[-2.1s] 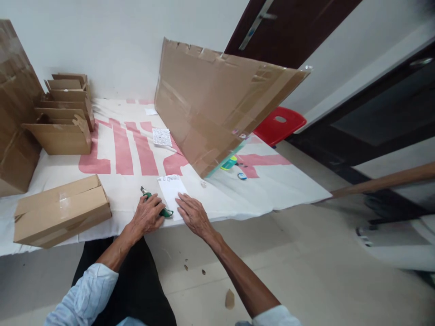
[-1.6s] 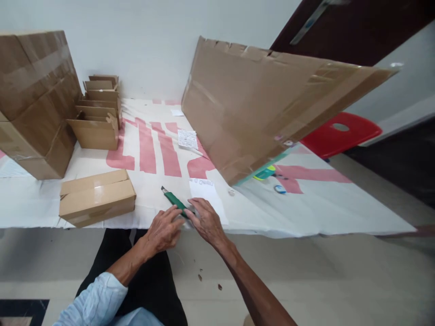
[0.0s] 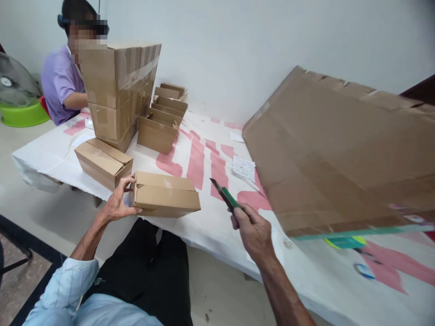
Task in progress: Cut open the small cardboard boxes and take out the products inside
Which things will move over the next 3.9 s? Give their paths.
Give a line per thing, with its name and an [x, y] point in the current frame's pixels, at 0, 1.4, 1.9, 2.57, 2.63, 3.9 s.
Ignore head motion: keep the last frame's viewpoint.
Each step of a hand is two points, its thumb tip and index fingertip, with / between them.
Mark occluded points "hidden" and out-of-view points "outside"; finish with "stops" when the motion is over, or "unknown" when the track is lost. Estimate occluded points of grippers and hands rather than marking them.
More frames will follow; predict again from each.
green utility knife: [229, 199] [176, 180] [177, 177] [226, 198] [219, 208] hidden
left hand: [143, 211]/[135, 183] [142, 207]/[141, 181] [142, 206]/[141, 180] [141, 208]/[145, 174] [141, 207]/[144, 171] [147, 190]/[143, 174]
right hand: [233, 208]/[227, 210] [179, 179]/[178, 185] [180, 178]/[180, 180] [224, 201]/[222, 201] [217, 209]/[217, 209] [201, 210]/[198, 215]

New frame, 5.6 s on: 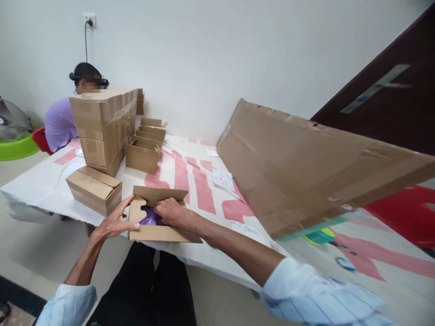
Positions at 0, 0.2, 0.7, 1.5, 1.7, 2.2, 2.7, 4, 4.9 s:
small cardboard box: [160, 218] [160, 218] [161, 220] [167, 225] [167, 225] [167, 225] [167, 225] [202, 208] [203, 203]
purple product pack: [150, 216] [150, 216] [150, 218] [174, 191] [168, 168] [165, 166] [168, 156] [144, 167] [148, 154]
left hand: [139, 224]/[133, 195] [140, 225]/[133, 195] [140, 226]/[134, 195] [166, 201]/[162, 173] [164, 175]/[156, 162] [162, 163]/[156, 169] [167, 161]/[161, 154] [142, 172]/[138, 171] [156, 159]/[151, 160]
right hand: [159, 220]/[157, 214] [160, 217]/[158, 215] [159, 214]/[159, 218] [188, 178]/[176, 183] [199, 167]/[181, 159] [180, 160]/[171, 166] [193, 154]/[182, 147] [211, 205]/[203, 210] [210, 203]/[201, 205]

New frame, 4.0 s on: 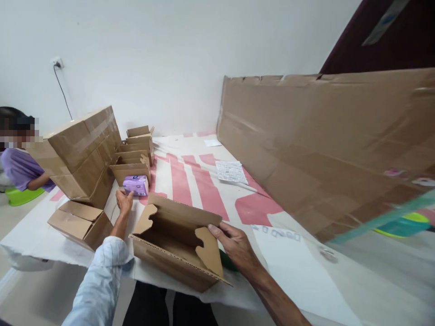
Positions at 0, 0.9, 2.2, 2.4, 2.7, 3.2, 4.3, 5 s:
small cardboard box: [178, 244] [178, 237] [122, 192] [122, 186] [126, 176] [130, 170] [129, 173] [129, 173]
purple product pack: [136, 186] [138, 170] hidden hidden hidden hidden hidden hidden
left hand: [133, 192]/[129, 192] [147, 175]/[143, 176] [139, 201]/[136, 207] [136, 195]/[134, 202] [137, 187]/[134, 193] [139, 180]/[136, 183] [144, 229]/[145, 230] [143, 230]/[146, 231]
right hand: [207, 224]/[203, 229] [204, 222]/[199, 224] [182, 222]/[177, 218] [208, 249]/[204, 238] [218, 260]/[212, 246] [219, 261]/[214, 246] [215, 253]/[213, 248] [215, 254]/[214, 250]

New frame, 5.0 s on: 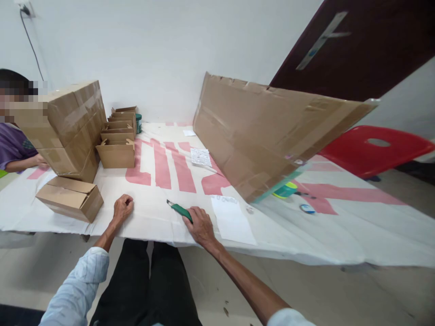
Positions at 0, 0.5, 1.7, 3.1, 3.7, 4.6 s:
green utility knife: [180, 210] [180, 210] [180, 210] [189, 211] [192, 212] [195, 213]
small cardboard box: [70, 198] [70, 198] [70, 198] hidden [115, 206] [144, 209]
right hand: [185, 216]/[185, 213] [185, 216]/[185, 213] [186, 216]/[185, 212] [191, 216]/[192, 215] [193, 218]/[195, 216] [159, 199]/[158, 195]

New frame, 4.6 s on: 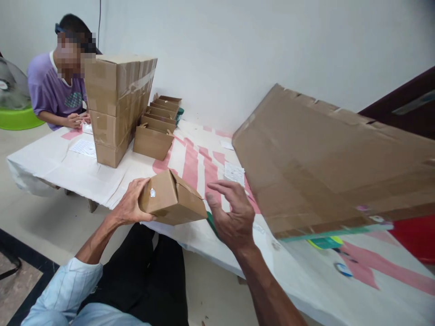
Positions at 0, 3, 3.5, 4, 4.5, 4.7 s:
small cardboard box: [172, 198] hidden hidden [138, 187] [155, 196] [156, 197]
right hand: [208, 194]/[204, 189] [246, 216]/[241, 216] [247, 216]/[244, 217] [245, 217]/[240, 218] [241, 218]/[237, 219] [219, 211]/[218, 213]

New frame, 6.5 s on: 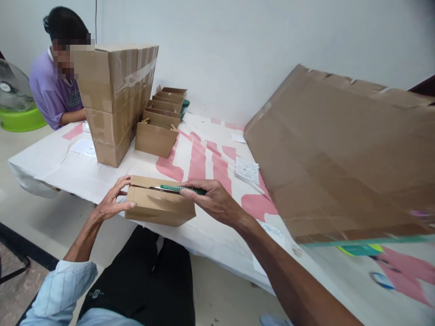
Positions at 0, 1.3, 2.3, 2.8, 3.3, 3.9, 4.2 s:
green utility knife: [181, 189] [228, 219] [251, 256] stops
small cardboard box: [160, 201] [162, 198] [178, 214] stops
left hand: [136, 205]/[136, 185] [136, 206]/[136, 174] [153, 219]/[152, 177] [156, 224]/[153, 177] stops
right hand: [180, 190]/[175, 194] [226, 221]/[225, 216] [192, 253]/[182, 245] [191, 228]/[187, 225] [189, 221]/[193, 220] [186, 214]/[185, 218] [195, 203]/[193, 209]

